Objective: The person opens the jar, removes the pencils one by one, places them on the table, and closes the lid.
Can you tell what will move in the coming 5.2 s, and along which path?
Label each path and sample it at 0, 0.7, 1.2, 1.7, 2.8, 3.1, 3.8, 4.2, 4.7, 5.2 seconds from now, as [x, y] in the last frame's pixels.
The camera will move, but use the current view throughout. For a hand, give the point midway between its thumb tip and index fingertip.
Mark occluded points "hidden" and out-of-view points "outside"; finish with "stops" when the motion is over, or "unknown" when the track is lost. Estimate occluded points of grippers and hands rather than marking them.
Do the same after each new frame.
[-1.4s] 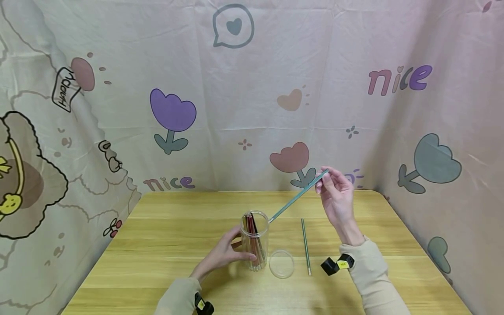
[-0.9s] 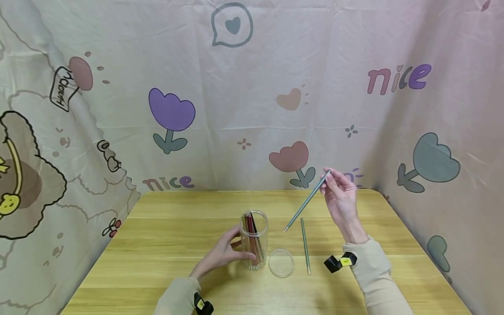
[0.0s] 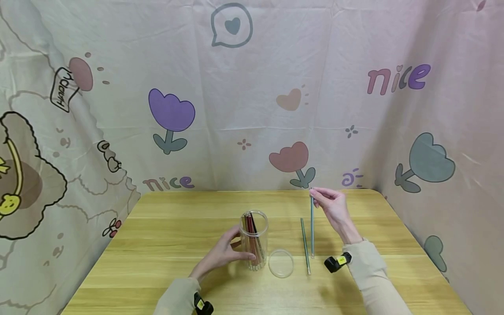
teal pencil: [313, 223] [313, 237] [312, 242] [312, 245] [309, 247] stops
right hand: [308, 192] [304, 204] [304, 208] [304, 213] [301, 220] stops

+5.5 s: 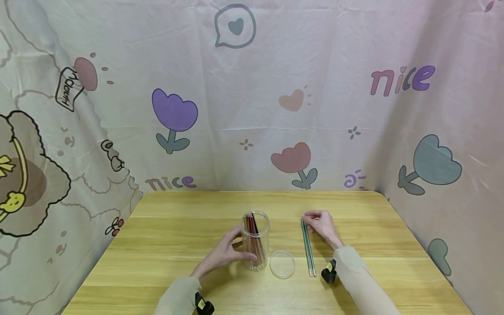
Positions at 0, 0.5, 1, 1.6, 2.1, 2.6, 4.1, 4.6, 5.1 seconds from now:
red pencil: hidden hidden hidden hidden hidden hidden [258, 239] [257, 230] [262, 223]
right hand: [300, 218] [296, 211] [288, 205] [271, 208] [255, 215] [248, 220] [247, 221] [255, 213] [266, 202]

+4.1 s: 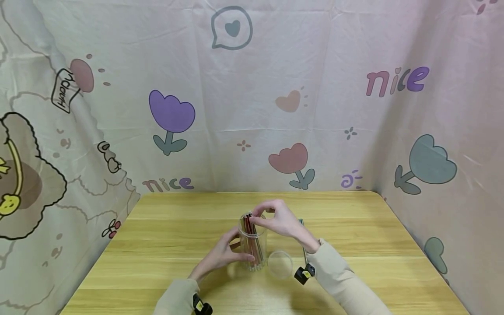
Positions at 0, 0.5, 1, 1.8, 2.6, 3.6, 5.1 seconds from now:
red pencil: [255, 240] [255, 230] [260, 224] [275, 210] [290, 200] [307, 219] [311, 238]
right hand: [245, 222] [253, 214] [264, 202] [286, 187] [310, 177] [305, 190] [304, 209]

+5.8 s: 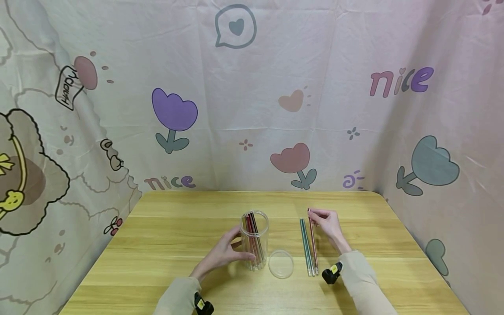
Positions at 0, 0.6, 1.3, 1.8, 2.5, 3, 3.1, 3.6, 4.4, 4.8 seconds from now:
right hand: [306, 213] [304, 217] [303, 221] [302, 223] [302, 223] [302, 223] [302, 223] [302, 224] [301, 215] [293, 210]

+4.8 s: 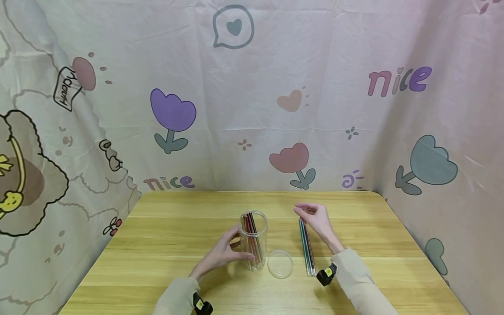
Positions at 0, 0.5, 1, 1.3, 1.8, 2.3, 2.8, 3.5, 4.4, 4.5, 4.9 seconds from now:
right hand: [292, 209] [277, 208] [261, 212] [253, 215] [244, 220] [240, 222] [238, 223] [237, 223] [239, 225] [239, 226] [244, 217]

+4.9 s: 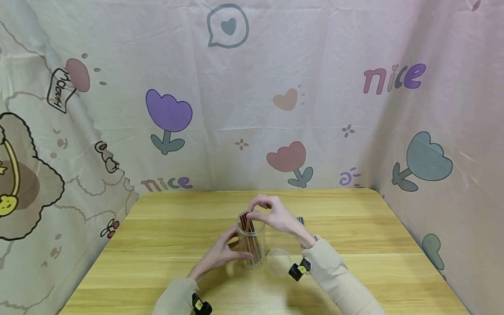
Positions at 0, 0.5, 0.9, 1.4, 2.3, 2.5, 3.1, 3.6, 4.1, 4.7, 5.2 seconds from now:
yellow pencil: [249, 234] [251, 224] [258, 216] [268, 209] [283, 192] [288, 192] [299, 204] [303, 214] [307, 220] [309, 226] [310, 231]
right hand: [242, 216] [254, 202] [264, 193] [277, 183] [303, 169] [306, 168] [301, 173] [301, 184] [300, 191] [301, 201] [302, 208]

